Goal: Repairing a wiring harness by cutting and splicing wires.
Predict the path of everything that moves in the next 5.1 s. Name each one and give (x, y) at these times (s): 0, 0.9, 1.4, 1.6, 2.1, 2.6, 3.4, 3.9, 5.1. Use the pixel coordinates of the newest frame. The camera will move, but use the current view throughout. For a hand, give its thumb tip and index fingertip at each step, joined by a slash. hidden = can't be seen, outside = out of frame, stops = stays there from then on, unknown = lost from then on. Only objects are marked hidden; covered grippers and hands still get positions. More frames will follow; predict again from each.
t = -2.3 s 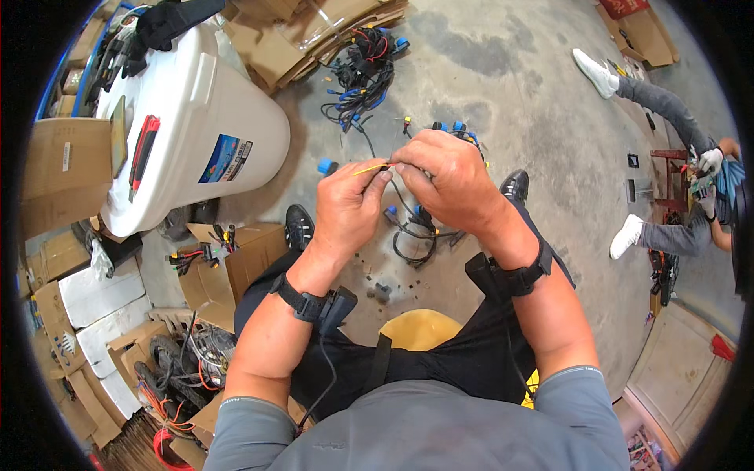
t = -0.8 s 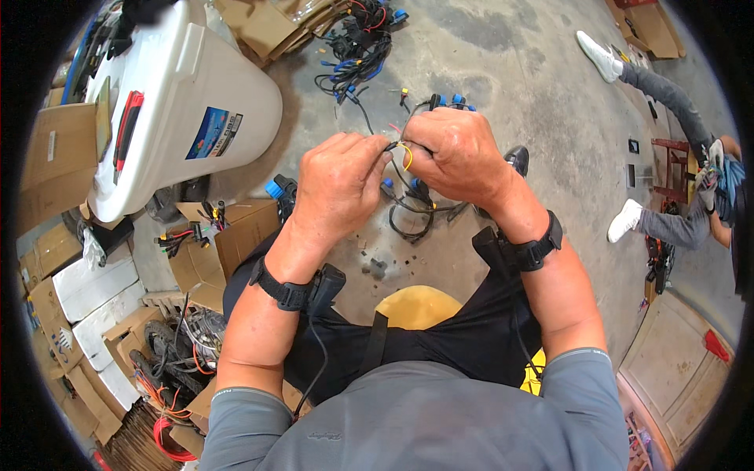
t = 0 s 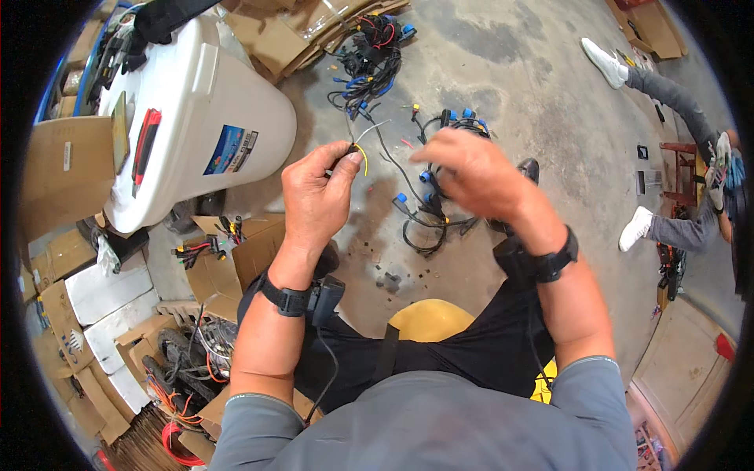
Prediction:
short black cable with blue connector and exposed wires: (351, 150) (383, 153) (391, 158) (391, 160) (389, 171) (363, 157) (364, 172) (373, 204) (426, 311)
knife with black handle: hidden hidden (478, 224) (478, 224) (478, 224) (478, 224) (481, 212) (452, 210) (493, 360)
left hand: (354, 159)/(352, 150) (388, 164)/(385, 152) (394, 166)/(392, 156) (396, 167)/(396, 159) (389, 160)/(388, 156) (364, 159)/(361, 154) (359, 195)/(351, 186) (383, 212)/(377, 206) (410, 296)/(415, 284)
right hand: (443, 169)/(436, 164) (422, 151)/(422, 148) (427, 150)/(426, 149) (431, 145)/(429, 144) (466, 111)/(461, 103) (507, 119)/(509, 118) (462, 233)/(468, 225) (461, 221)/(460, 200) (463, 305)/(461, 286)

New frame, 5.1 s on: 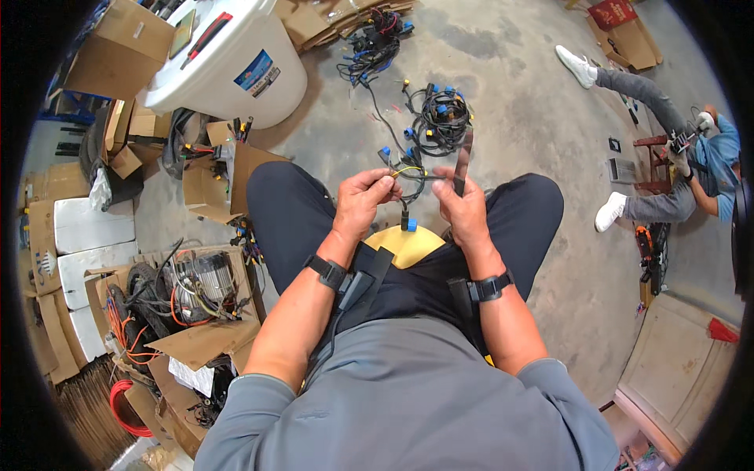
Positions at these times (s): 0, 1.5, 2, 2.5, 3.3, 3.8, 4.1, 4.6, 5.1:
short black cable with blue connector and exposed wires: (402, 198) (408, 198) (422, 145) (412, 173) (431, 210) (432, 215) (430, 215) (425, 210) (403, 205)
knife with black handle: (462, 168) (451, 157) (502, 149) (482, 190) (473, 216) (470, 219) (469, 218) (470, 212) (480, 203)
left hand: (387, 179)/(393, 174) (403, 185)/(406, 178) (423, 144)/(424, 133) (409, 174)/(415, 165) (442, 218)/(445, 207) (442, 224)/(447, 217) (446, 225)/(448, 220) (445, 218)/(445, 214) (416, 175)/(415, 160)
right hand: (435, 185)/(434, 175) (424, 179)/(421, 182) (440, 163)/(437, 159) (477, 212)/(462, 196) (485, 237)/(481, 219) (484, 242)/(481, 225) (484, 239)/(480, 223) (481, 233)/(476, 217) (491, 233)/(481, 212)

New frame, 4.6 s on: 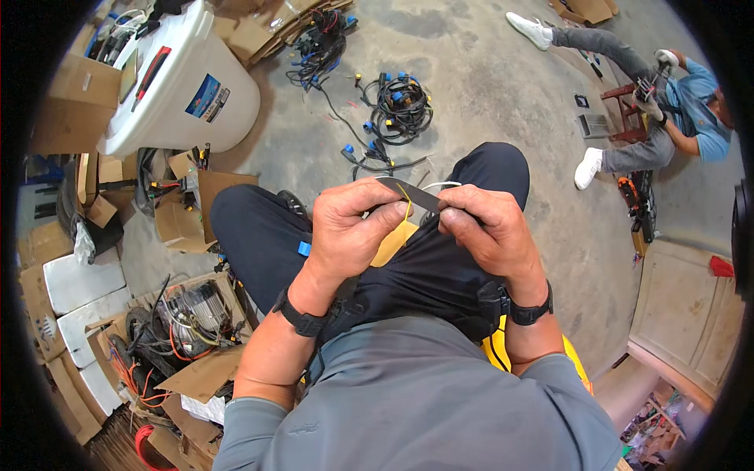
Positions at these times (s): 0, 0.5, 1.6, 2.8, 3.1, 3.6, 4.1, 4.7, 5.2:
short black cable with blue connector and exposed wires: (384, 205) (360, 205) (378, 217) (371, 222) (367, 223) (378, 172) (379, 172) (385, 178) (382, 184)
knife with black handle: (425, 200) (427, 189) (413, 184) (405, 184) (400, 181) (408, 177) (416, 160) (410, 173) (410, 178)
left hand: (406, 209)/(405, 205) (368, 171)/(365, 155) (376, 182)/(377, 163) (378, 185)/(377, 168) (376, 184)/(379, 167) (383, 179)/(385, 163) (381, 174)/(385, 165) (389, 181)/(389, 171) (394, 190)/(397, 178)
right hand: (447, 218)/(439, 202) (456, 216)/(442, 196) (424, 206)/(424, 178) (425, 203)/(423, 175) (428, 197)/(424, 171) (435, 196)/(430, 174) (443, 180)/(430, 170) (435, 189)/(425, 186) (440, 189)/(429, 194)

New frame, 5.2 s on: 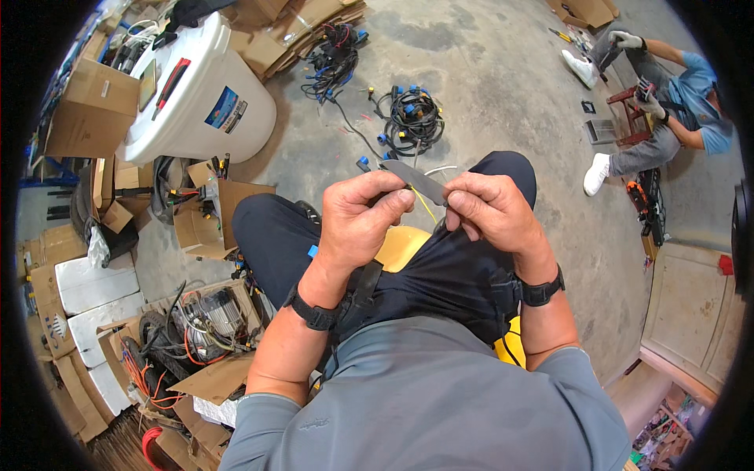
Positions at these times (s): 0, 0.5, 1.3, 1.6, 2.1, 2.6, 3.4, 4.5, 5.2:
short black cable with blue connector and exposed wires: (398, 192) (395, 198) (401, 194) (398, 189) (390, 210) (385, 203) (388, 210) (378, 210) (369, 214)
knife with black handle: (424, 186) (423, 190) (429, 191) (426, 185) (422, 178) (420, 187) (415, 181) (412, 179) (407, 182)
left hand: (410, 197)/(412, 186) (410, 202)/(410, 196) (408, 204)/(412, 196) (406, 192)/(409, 185) (398, 184)/(399, 173) (378, 166)/(375, 154) (383, 174)/(380, 165) (373, 174)/(373, 166) (358, 178)/(361, 168)
right hand: (452, 196)/(442, 201) (452, 200)/(443, 201) (458, 201)/(454, 200) (449, 199)/(442, 201) (446, 190)/(435, 187) (439, 206)/(434, 186) (431, 199)/(429, 179) stops

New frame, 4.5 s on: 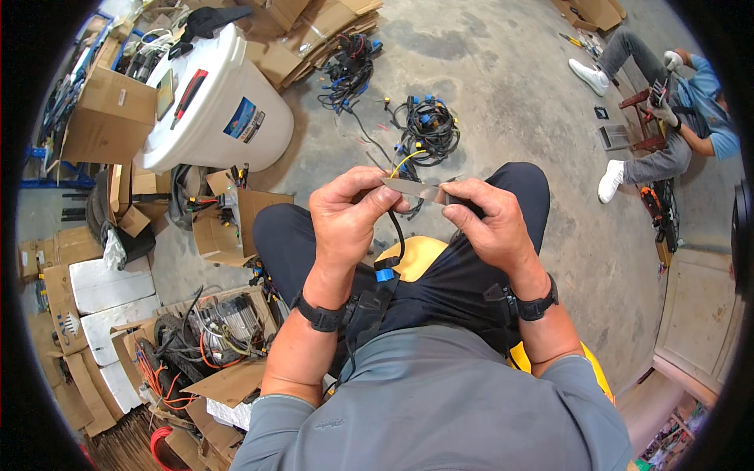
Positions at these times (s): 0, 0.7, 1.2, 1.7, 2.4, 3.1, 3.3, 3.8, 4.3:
short black cable with blue connector and exposed wires: (396, 224) (387, 227) (356, 183) (361, 110) (357, 99) (362, 94) (365, 94) stops
knife with black handle: (429, 193) (432, 207) (491, 165) (431, 120) (428, 83) stops
left hand: (391, 189)/(391, 181) (376, 192)/(379, 182) (343, 146)/(346, 137) (356, 99)/(357, 95) (354, 86)/(355, 86) (363, 78)/(363, 77) (366, 80)/(366, 80) (376, 87)/(375, 88) (377, 87)/(380, 89)
right hand: (447, 211)/(445, 189) (445, 214)/(445, 194) (486, 181)/(478, 157) (433, 147)/(437, 138) (430, 107)/(432, 106) (378, 65)/(377, 64) (377, 67)/(377, 66) (381, 74)/(387, 72) (381, 79)/(392, 74)

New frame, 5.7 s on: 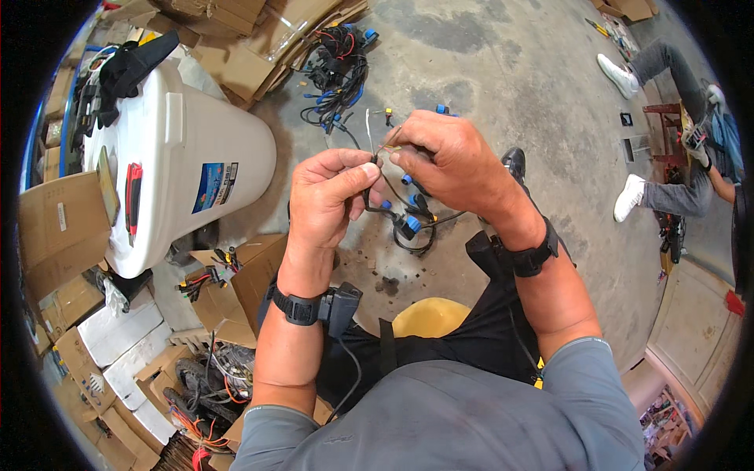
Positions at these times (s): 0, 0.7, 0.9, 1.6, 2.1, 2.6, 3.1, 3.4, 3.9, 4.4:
short black cable with blue connector and exposed wires: (368, 198) (372, 197) (368, 203) (362, 203) (331, 176) (374, 161) (387, 181) (377, 169) (361, 173) (398, 152)
left hand: (368, 167)/(371, 161) (373, 170)/(380, 164) (374, 173)/(378, 169) (342, 170)/(345, 165) (324, 158)/(323, 150) (374, 167)/(372, 161) (367, 156)/(384, 154) (355, 144)/(367, 143) (329, 135)/(344, 136) (381, 157)/(391, 146)
right hand: (402, 152)/(399, 145) (403, 160)/(407, 157) (408, 164)/(416, 162) (439, 138)/(447, 138) (409, 185)/(409, 178) (401, 150)/(395, 143) (406, 152)/(396, 157) (404, 144)/(397, 150) (390, 150)/(397, 155) (423, 125)/(420, 135)

